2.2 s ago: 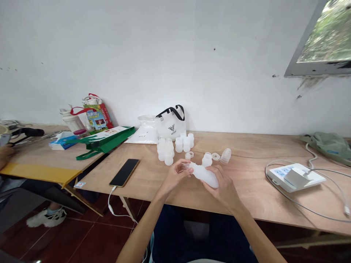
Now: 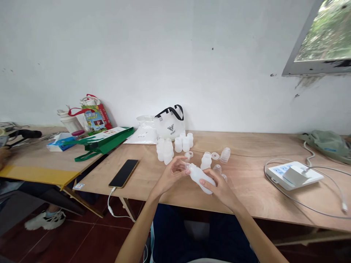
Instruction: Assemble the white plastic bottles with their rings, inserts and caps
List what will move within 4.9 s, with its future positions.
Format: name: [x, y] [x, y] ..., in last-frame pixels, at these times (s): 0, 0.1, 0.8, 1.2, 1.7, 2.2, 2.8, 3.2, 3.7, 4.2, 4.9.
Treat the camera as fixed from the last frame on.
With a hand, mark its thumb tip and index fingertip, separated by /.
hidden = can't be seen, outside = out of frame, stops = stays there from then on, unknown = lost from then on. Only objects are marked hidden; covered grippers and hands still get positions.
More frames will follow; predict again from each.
white plastic bottle: [203, 180] [203, 182] [204, 187] [202, 188] [229, 176] [211, 182] [223, 172] [211, 177] [213, 181] [211, 186] [209, 180]
screw ring with nipple insert: [191, 169] [192, 169] [195, 172] [194, 173] [217, 167] [199, 175] [210, 167] [198, 171] [200, 173] [198, 174] [196, 173]
clear dome cap: [224, 178] [224, 178] [224, 178] [224, 178] [224, 178] [201, 169] [180, 161] [190, 168] [193, 171] [188, 169] [189, 168]
left hand: [192, 171]/[189, 160] [192, 172]/[190, 159] [194, 173]/[193, 162] [195, 175]/[191, 162] [195, 173]/[193, 165] [203, 191]/[200, 179] [181, 160]/[181, 156] [195, 168]/[192, 164] [199, 174]/[197, 167] [197, 173]/[195, 165] [194, 171]/[193, 163]
right hand: [200, 180]/[199, 178] [201, 181]/[197, 178] [201, 183]/[193, 176] [199, 188]/[192, 176] [224, 179]/[223, 171] [207, 187]/[206, 181] [217, 175]/[215, 167] [205, 180]/[205, 170] [207, 181]/[206, 180] [208, 177]/[199, 179] [200, 181]/[201, 177]

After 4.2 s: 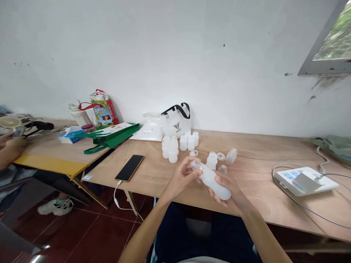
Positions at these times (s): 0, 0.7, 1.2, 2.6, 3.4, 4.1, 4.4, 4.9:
white plastic bottle: [217, 186] [216, 179] [212, 176] [216, 184] [170, 151] [162, 158] [165, 156] [165, 156]
screw ring with nipple insert: [204, 172] [204, 172] [201, 167] [206, 173] [162, 143] [160, 151] [164, 150] [164, 148]
clear dome cap: [197, 167] [197, 166] [196, 162] [199, 166] [159, 140] [160, 148] [164, 146] [164, 145]
left hand: [204, 171]/[202, 163] [201, 169]/[199, 161] [203, 171]/[199, 153] [202, 171]/[201, 160] [165, 148]/[155, 140] [164, 155]/[159, 148] [166, 154]/[162, 147] [167, 156]/[160, 147]
right hand: [215, 176]/[204, 177] [206, 180]/[206, 176] [205, 178]/[206, 168] [210, 174]/[210, 177] [215, 171]/[211, 169] [231, 165]/[228, 167] [233, 166]/[232, 170] [229, 172]/[230, 178]

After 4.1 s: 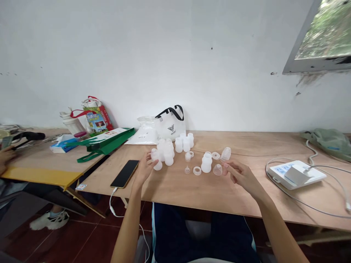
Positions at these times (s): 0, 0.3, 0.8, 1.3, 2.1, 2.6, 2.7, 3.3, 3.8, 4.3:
white plastic bottle: [157, 161] [160, 160] [160, 159] [160, 158] [154, 151] stops
screw ring with nipple insert: [155, 155] [159, 154] [159, 152] [158, 152] [153, 144] stops
clear dome cap: [154, 152] [158, 150] [158, 149] [158, 149] [152, 138] stops
left hand: [159, 159]/[154, 151] [162, 158]/[157, 150] [163, 160]/[155, 151] [161, 160]/[156, 155] [155, 152]/[152, 147] [153, 154]/[149, 145] [150, 157]/[145, 148] [192, 178]/[198, 178] stops
right hand: [225, 165]/[222, 167] [227, 165]/[227, 169] [224, 171]/[226, 177] [217, 179]/[225, 186] [217, 179]/[222, 185] [216, 180]/[220, 184] [215, 180]/[218, 184] [205, 180]/[203, 178] stops

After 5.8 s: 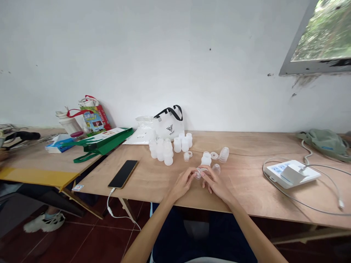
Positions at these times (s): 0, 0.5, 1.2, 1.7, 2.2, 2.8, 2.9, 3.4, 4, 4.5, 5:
left hand: [196, 174]/[199, 173] [196, 174]/[194, 176] [196, 175]/[194, 180] [197, 177]/[192, 181] [197, 175]/[195, 181] [196, 178]/[193, 183] [196, 177]/[193, 182] [197, 177]/[193, 182] [197, 176]/[194, 182] [197, 176]/[190, 184] [196, 176]/[194, 182]
right hand: [201, 173]/[198, 169] [198, 176]/[194, 170] [198, 176]/[195, 176] [198, 176]/[195, 178] [200, 173]/[201, 176] [199, 176]/[202, 181] stops

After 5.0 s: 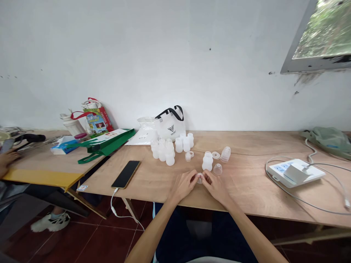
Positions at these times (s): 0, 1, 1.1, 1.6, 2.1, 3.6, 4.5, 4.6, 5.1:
white plastic bottle: [207, 161] [207, 161] [207, 161] [207, 162] [205, 168] [209, 177] [209, 182] stops
white screw ring: [200, 178] [198, 171] [196, 169] [196, 174] [196, 174] [196, 172] [198, 172] [199, 172] [196, 173]
clear nipple insert: [200, 179] [197, 166] [197, 166] [195, 174] [195, 175] [192, 171] stops
left hand: [198, 175]/[196, 182] [197, 172]/[198, 172] [197, 172]/[196, 168] [198, 177]/[196, 171] [199, 177]/[198, 170] [200, 180]/[197, 169] [198, 175]/[190, 158] [197, 174]/[190, 159] [199, 175]/[197, 163]
right hand: [201, 176]/[204, 182] [202, 175]/[201, 170] [204, 174]/[203, 167] [211, 169]/[212, 158] [205, 173]/[205, 162] [201, 178]/[202, 172] [203, 176]/[202, 173] [203, 175]/[203, 173] [201, 178]/[199, 172]

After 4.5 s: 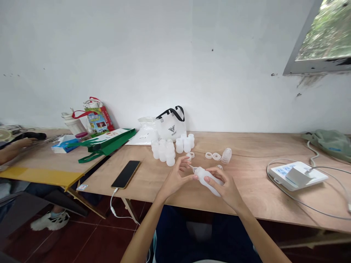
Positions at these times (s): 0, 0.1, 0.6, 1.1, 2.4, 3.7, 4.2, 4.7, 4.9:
white plastic bottle: [211, 183] [210, 183] [208, 184] [225, 168] [212, 181] [155, 166] [154, 162] [154, 160] [155, 158]
white screw ring: [199, 173] [199, 173] [197, 174] [218, 161] [199, 174] [153, 159] [152, 156] [152, 154] [153, 152]
clear nipple insert: [194, 169] [194, 169] [192, 170] [215, 157] [194, 170] hidden hidden hidden hidden
clear dome cap: [219, 168] [219, 168] [219, 168] [219, 168] [192, 169] [153, 156] [150, 154] [151, 151] [152, 150]
left hand: [198, 177]/[191, 159] [197, 175]/[191, 160] [200, 176]/[197, 164] [194, 170]/[191, 160] [196, 171]/[195, 167] [158, 161]/[153, 152] [155, 162]/[149, 149] [155, 160]/[150, 158] [155, 161]/[151, 161]
right hand: [204, 177]/[203, 174] [204, 176]/[204, 174] [202, 179]/[200, 174] [218, 169]/[221, 163] [204, 184]/[204, 172] [206, 176]/[202, 174] [203, 180]/[201, 180] stops

